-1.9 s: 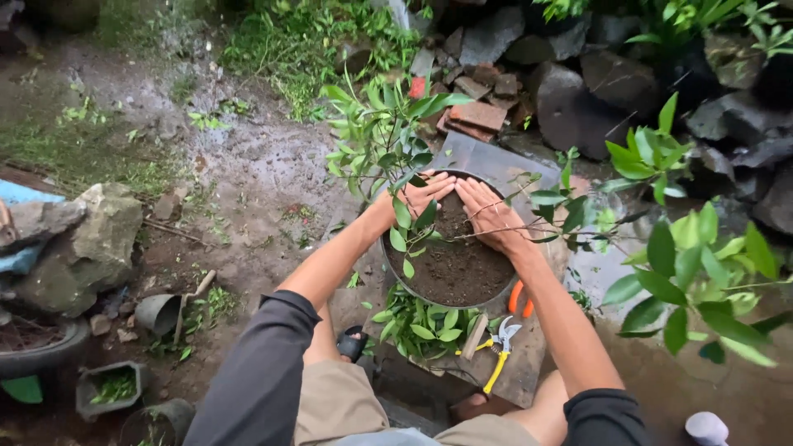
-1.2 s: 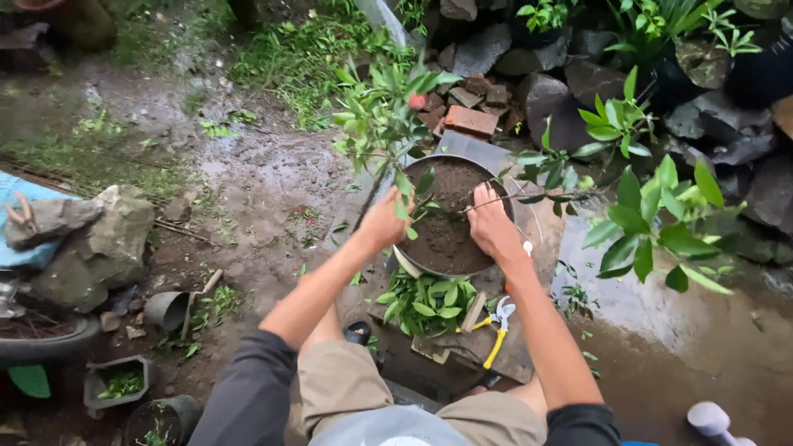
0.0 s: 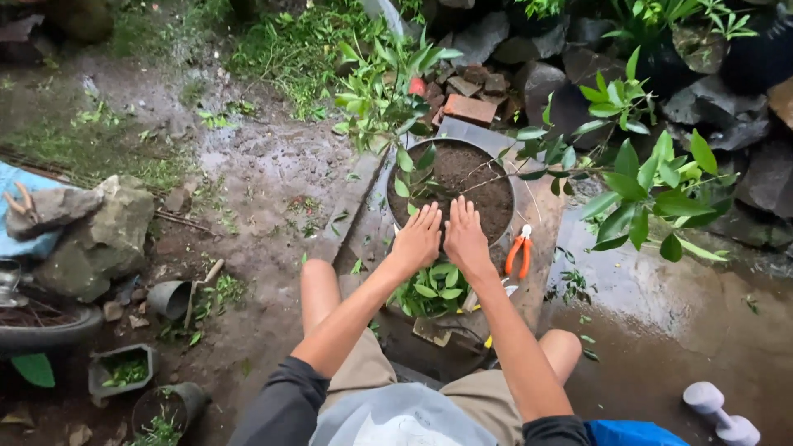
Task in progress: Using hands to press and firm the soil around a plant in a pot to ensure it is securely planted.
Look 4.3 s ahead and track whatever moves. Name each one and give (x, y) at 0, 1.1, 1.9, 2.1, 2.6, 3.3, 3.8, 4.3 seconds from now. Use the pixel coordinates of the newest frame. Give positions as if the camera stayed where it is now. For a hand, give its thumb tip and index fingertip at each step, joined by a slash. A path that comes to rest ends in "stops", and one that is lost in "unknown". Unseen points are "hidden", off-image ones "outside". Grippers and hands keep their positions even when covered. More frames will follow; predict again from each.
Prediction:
left hand: (440, 235)/(439, 211) (426, 231)/(422, 211) (442, 254)/(436, 230) (445, 260)/(439, 233) (456, 270)/(457, 247) (431, 255)/(432, 244) (401, 232)/(406, 227) (392, 216)/(391, 213)
right hand: (446, 225)/(454, 203) (431, 240)/(439, 220) (439, 239)/(445, 219) (441, 252)/(452, 231) (467, 236)/(472, 227) (441, 253)/(461, 264) (421, 247)/(437, 258) (410, 244)/(409, 236)

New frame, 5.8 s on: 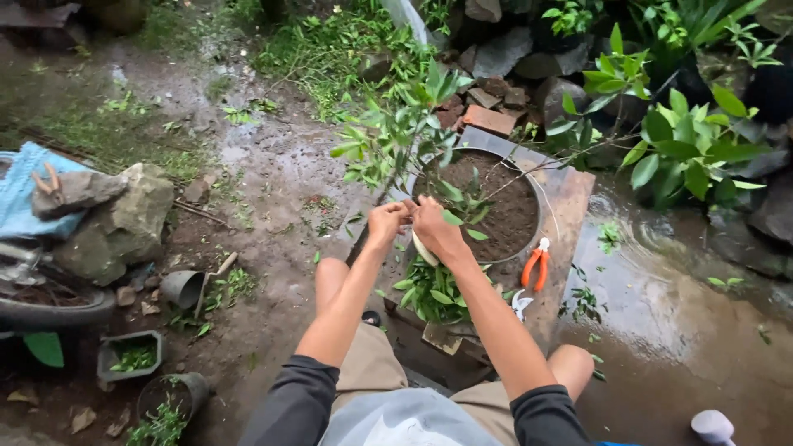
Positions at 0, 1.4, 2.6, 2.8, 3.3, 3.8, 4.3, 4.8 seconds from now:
left hand: (406, 211)/(408, 206) (418, 220)/(415, 222) (407, 207)/(408, 210) (406, 197)/(407, 198) (409, 184)/(409, 186) stops
right hand: (409, 211)/(414, 203) (411, 234)/(421, 213) (482, 224)/(497, 201) (486, 220)/(501, 198) (495, 209)/(510, 191) (480, 197)/(490, 174) (483, 204)/(491, 180) (488, 226)/(487, 206)

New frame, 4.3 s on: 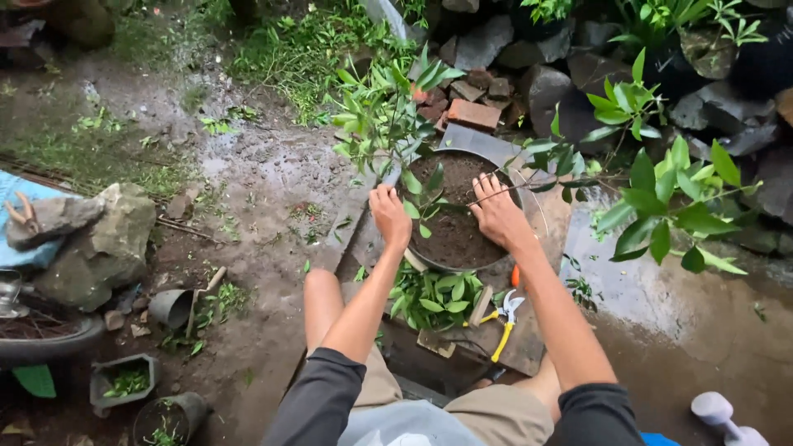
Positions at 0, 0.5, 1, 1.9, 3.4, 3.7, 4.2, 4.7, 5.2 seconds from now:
left hand: (392, 191)/(392, 192) (389, 190)/(391, 191) (388, 189)/(389, 189) (389, 191)/(390, 191) (388, 190)/(390, 188) (422, 211)/(412, 177) (426, 210)/(441, 172) (428, 204)/(438, 178) (435, 196)/(439, 168)
right hand: (468, 206)/(475, 180) (474, 228)/(472, 208) (445, 229)/(448, 201) (450, 200)/(454, 182) (474, 223)/(456, 206) (495, 226)/(495, 195) (474, 190)/(469, 163) (469, 182)/(461, 158) (477, 190)/(476, 167)

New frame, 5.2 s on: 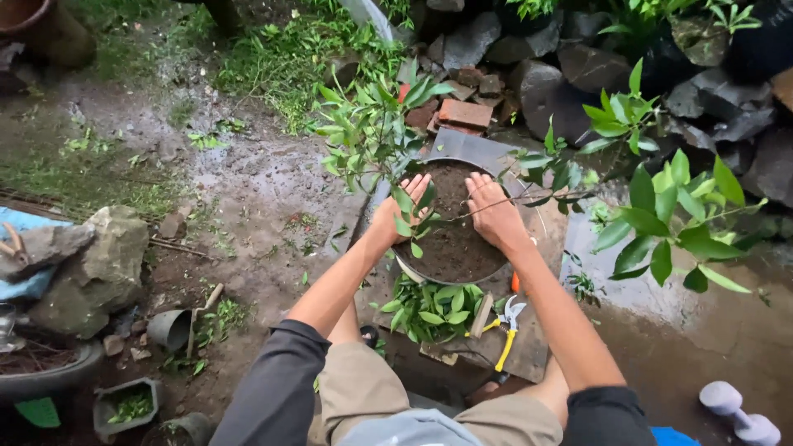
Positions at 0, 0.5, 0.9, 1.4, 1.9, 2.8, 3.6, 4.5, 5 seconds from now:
left hand: (427, 213)/(430, 184) (425, 215)/(429, 187) (423, 226)/(427, 198) (431, 250)/(418, 229) (432, 258)/(425, 234) (437, 283)/(452, 274) (444, 287)/(453, 283) (442, 300)/(452, 289) (439, 289)/(446, 287)
right hand: (469, 206)/(467, 183) (465, 226)/(480, 203) (443, 249)/(472, 224) (445, 261)/(457, 236) (435, 273)/(443, 248) (455, 289)/(466, 265) (472, 271)/(472, 250) (522, 284)/(500, 261) (488, 263)/(490, 241)

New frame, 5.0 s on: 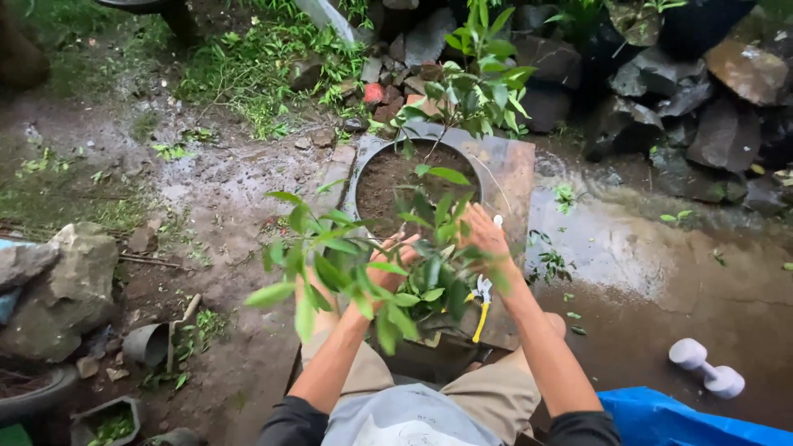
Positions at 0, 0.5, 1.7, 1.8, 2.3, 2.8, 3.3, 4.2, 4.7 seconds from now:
left hand: (414, 261)/(420, 257) (422, 258)/(431, 245) (413, 247)/(427, 247) (408, 247)/(423, 245) (416, 254)/(429, 249) (420, 252)/(428, 248) (418, 229)/(415, 212) (411, 227)/(417, 200) (411, 217)/(409, 196)
right hand: (459, 233)/(459, 213) (448, 222)/(461, 202) (445, 196)/(463, 173) (447, 200)/(463, 179) (445, 192)/(453, 169) (433, 229)/(446, 207) (415, 232)/(420, 209) (435, 219)/(421, 195) (433, 216)/(421, 199)

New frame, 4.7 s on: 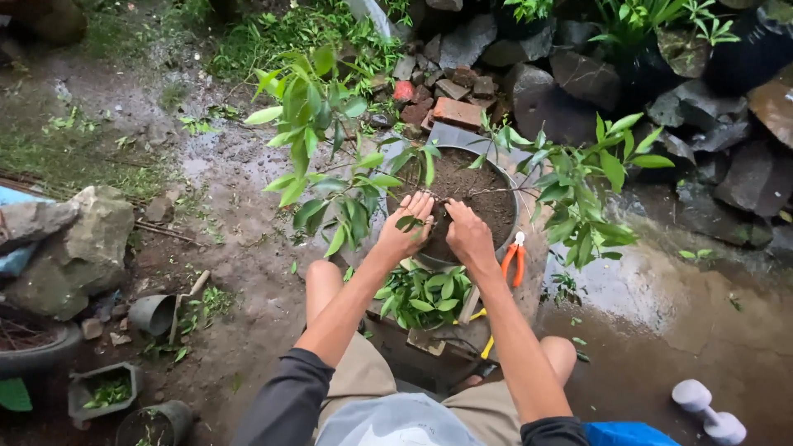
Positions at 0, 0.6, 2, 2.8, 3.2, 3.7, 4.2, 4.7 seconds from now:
left hand: (433, 222)/(433, 200) (429, 210)/(423, 191) (458, 178)/(468, 156) (435, 185)/(435, 168) (436, 181)/(430, 161) (434, 188)/(421, 168) (429, 204)/(416, 182) (430, 214)/(418, 191)
right hand: (455, 224)/(446, 205) (440, 160)/(449, 150) (486, 181)/(464, 164) (482, 197)/(474, 173) (485, 201)/(489, 174) (476, 209)/(491, 191) (469, 213)/(481, 195) (455, 219)/(462, 196)

